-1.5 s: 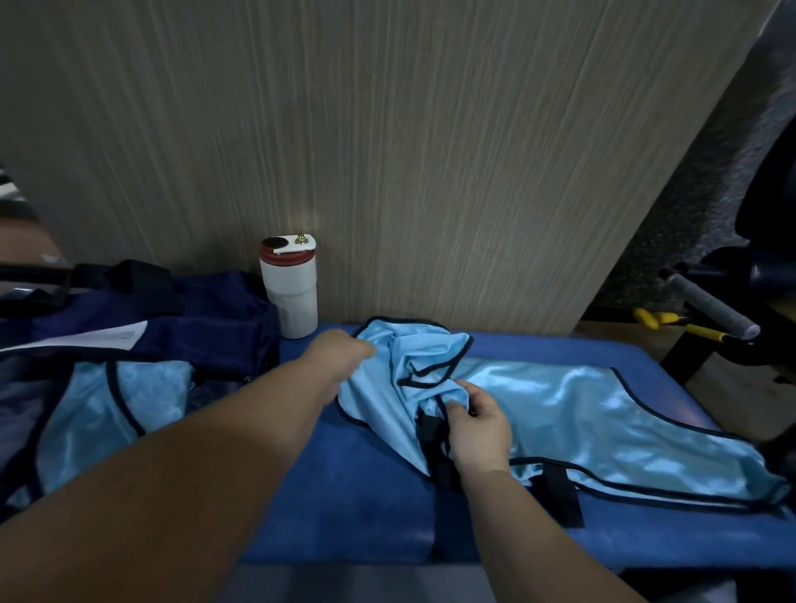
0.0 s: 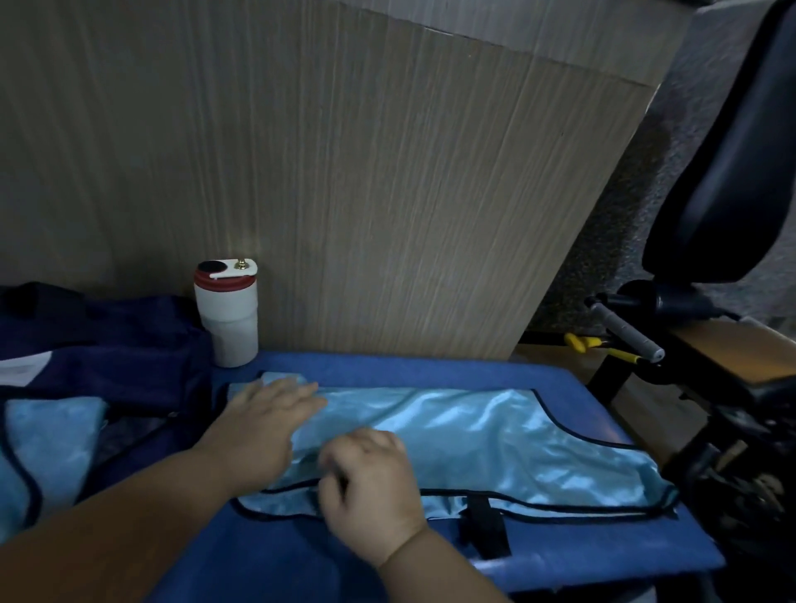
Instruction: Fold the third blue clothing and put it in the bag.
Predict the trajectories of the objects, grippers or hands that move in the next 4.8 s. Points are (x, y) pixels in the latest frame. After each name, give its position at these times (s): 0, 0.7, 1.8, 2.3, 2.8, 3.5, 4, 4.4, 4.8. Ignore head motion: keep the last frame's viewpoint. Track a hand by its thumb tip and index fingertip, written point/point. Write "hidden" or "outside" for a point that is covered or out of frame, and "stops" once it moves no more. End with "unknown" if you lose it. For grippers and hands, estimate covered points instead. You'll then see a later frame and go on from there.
light blue satin vest with black trim: (454, 445) (447, 450) (468, 468) (405, 462) (446, 467) (398, 465) (397, 467) (426, 463) (382, 466)
left hand: (302, 437)/(325, 387) (271, 443)/(232, 401) (346, 424)/(354, 369) (218, 385)/(231, 315) (287, 442)/(311, 377) (375, 521)/(371, 448) (376, 511)/(365, 465) (344, 522)/(344, 447) (336, 506)/(321, 431)
right hand: (328, 473)/(318, 464) (320, 524)/(318, 460) (396, 393)/(382, 401) (571, 480)/(619, 502) (644, 450)/(664, 457) (526, 448)/(528, 446) (532, 472)/(560, 452) (569, 433)/(568, 406) (447, 424)/(446, 411)

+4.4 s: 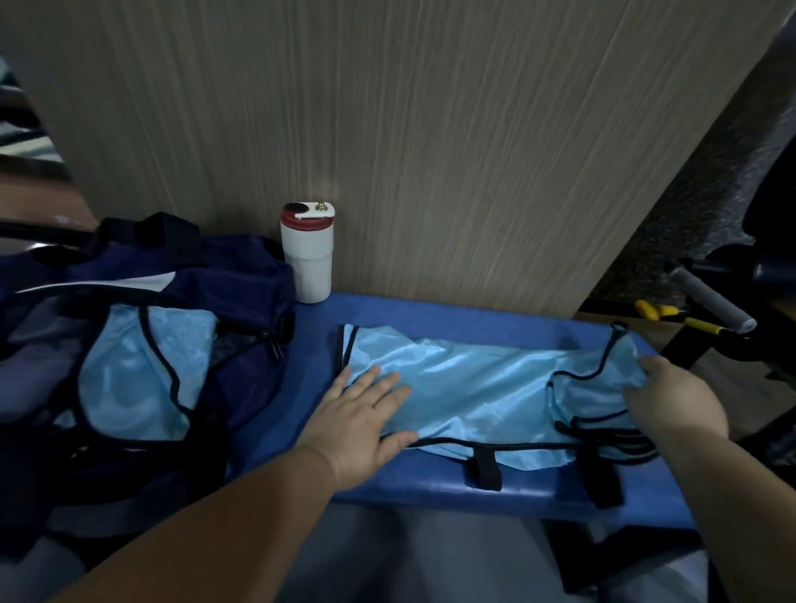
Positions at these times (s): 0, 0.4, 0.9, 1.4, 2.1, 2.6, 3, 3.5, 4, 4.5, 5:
light blue satin vest with black trim: (485, 398) (444, 396) (447, 395) (466, 398) (397, 391) (412, 399) (418, 401) (425, 433) (436, 459) (431, 452) (349, 445)
left hand: (413, 431)/(409, 376) (404, 420)/(389, 361) (404, 419)/(389, 362) (396, 414)/(384, 360) (378, 393)/(372, 343) (391, 409)/(396, 367) (382, 396)/(369, 345) (367, 337)/(383, 319) (444, 482)/(436, 401) (410, 482)/(422, 409) (291, 401)/(343, 385)
right hand: (635, 386)/(636, 361) (508, 366)/(507, 355) (518, 382)/(552, 373) (536, 390)/(553, 373) (395, 400)/(409, 358) (443, 376)/(452, 346) (422, 358)/(434, 342) (460, 435)/(451, 420) (443, 463)/(452, 453) (432, 454)/(460, 430) (344, 432)/(351, 401)

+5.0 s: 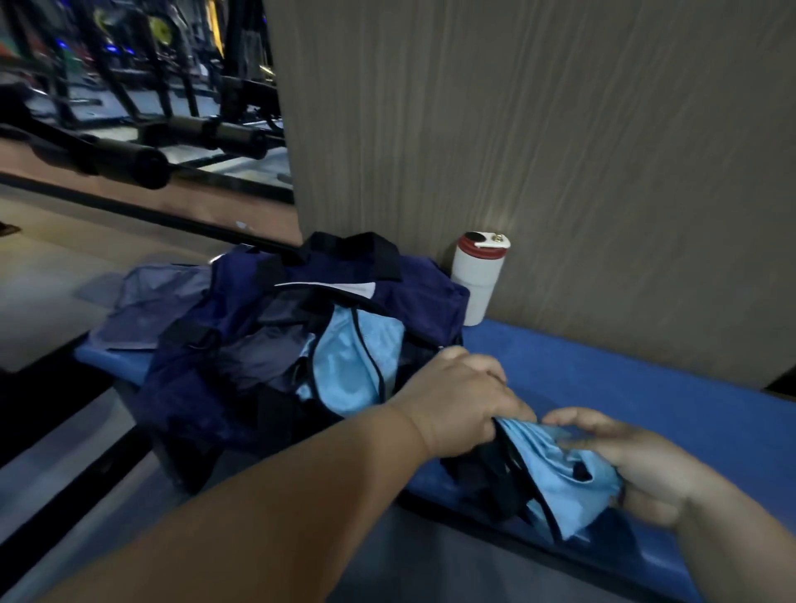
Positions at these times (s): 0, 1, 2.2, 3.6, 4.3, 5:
light blue satin vest with black trim: (547, 475) (353, 370) (338, 363) (514, 437) (786, 529) (748, 491)
navy duffel bag: (298, 348) (298, 348) (300, 347) (475, 389) (736, 460) (677, 427)
left hand: (489, 418)/(539, 414) (331, 364)/(330, 322) (361, 371)/(326, 313) (563, 460)/(507, 382) outside/(772, 467) (522, 408)/(482, 346)
right hand: (562, 462)/(536, 431) (400, 339)/(426, 313) (412, 355)/(405, 319) (660, 416)/(648, 384) outside (696, 466)/(728, 416)

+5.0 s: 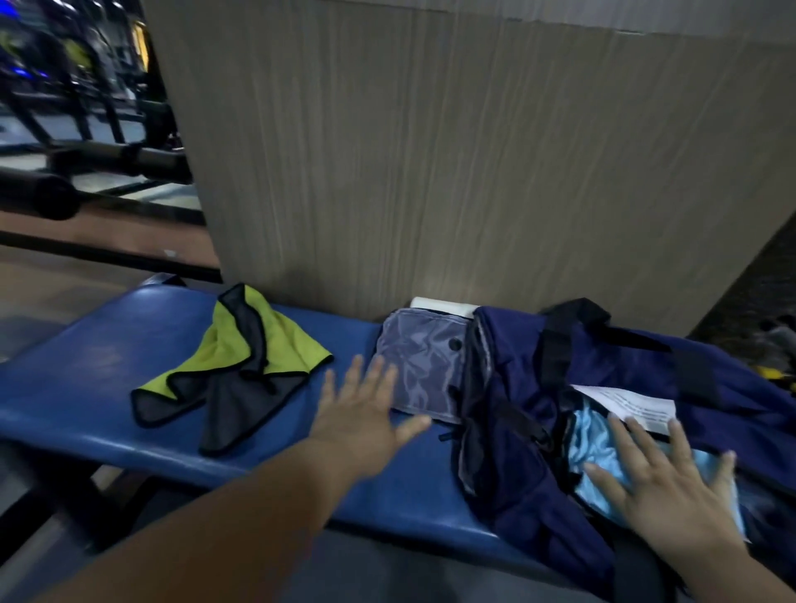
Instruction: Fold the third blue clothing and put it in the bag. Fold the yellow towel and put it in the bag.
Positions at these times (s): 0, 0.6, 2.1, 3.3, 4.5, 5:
yellow and gray towel: (236, 363) (233, 364) (268, 401) (347, 388) (320, 420) (252, 416)
left hand: (428, 415)/(394, 358) (245, 396)/(226, 358) (267, 399)/(255, 377) (182, 221)/(186, 228) (117, 97)/(119, 103) (316, 138)/(310, 144)
right hand: (584, 450)/(611, 400) (519, 369)/(540, 352) (355, 396)/(338, 397) (597, 244)/(589, 230) (570, 157)/(556, 184) (345, 145)/(347, 186)

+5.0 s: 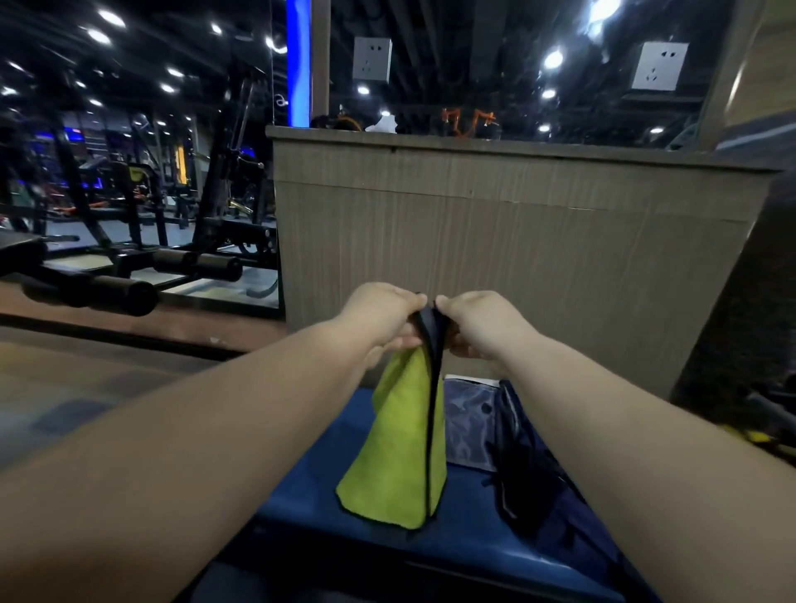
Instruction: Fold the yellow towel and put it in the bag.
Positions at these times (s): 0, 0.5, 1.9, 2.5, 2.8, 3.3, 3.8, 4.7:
yellow and gray towel: (400, 435) (412, 454) (486, 395) (485, 414) (479, 411) (503, 410) (514, 407) (410, 418)
left hand: (424, 296)/(424, 301) (424, 330)/(444, 321) (428, 431)/(420, 437) (416, 402)/(412, 392) (389, 328)/(386, 322) (347, 373)/(348, 381) (482, 470)/(465, 413) (456, 319)/(451, 308)
right hand: (435, 297)/(439, 318) (414, 309)/(438, 335) (526, 266)/(515, 263) (565, 290)/(557, 287) (577, 301)/(569, 297) (564, 291)/(553, 288) (535, 263)/(526, 266) (418, 338)/(426, 307)

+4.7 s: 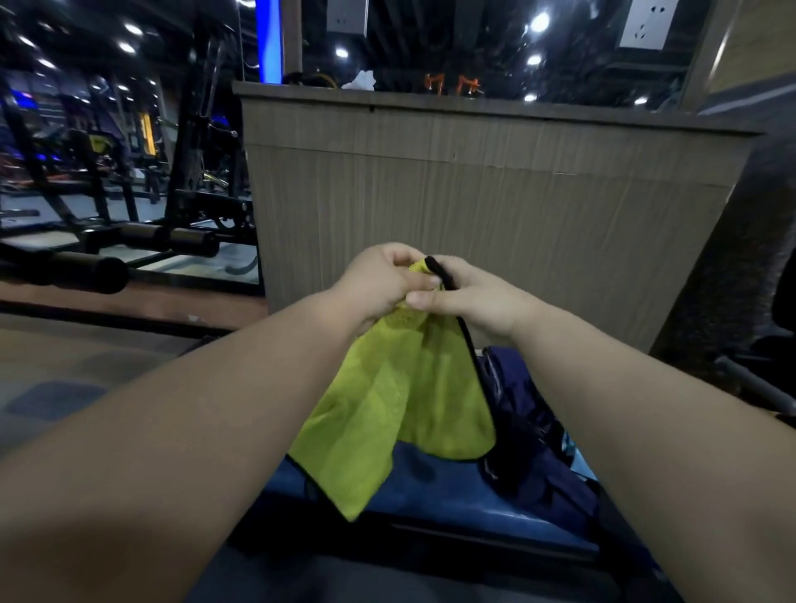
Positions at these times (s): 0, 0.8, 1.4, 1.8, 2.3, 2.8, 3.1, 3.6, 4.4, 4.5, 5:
yellow and gray towel: (392, 385) (427, 358) (454, 358) (417, 350) (418, 366) (419, 370) (420, 369) (408, 372) (363, 424) (362, 436) (359, 443)
left hand: (438, 285)/(432, 273) (401, 369)/(398, 347) (334, 298)/(335, 297) (306, 252)/(309, 249) (290, 283)/(296, 269) (293, 282)/(296, 264) (294, 294)/(307, 296) (274, 274)/(294, 276) (276, 359)/(292, 363) (270, 395)/(284, 395) (260, 434)/(273, 431)
right hand: (398, 303)/(408, 273) (494, 224)/(491, 235) (554, 241)/(552, 250) (524, 277)/(521, 271) (505, 270)/(505, 263) (505, 272)/(511, 266) (512, 269)/(517, 263) (505, 274)/(512, 277) (440, 382)/(449, 379) (441, 425)/(445, 415) (434, 475)/(437, 461)

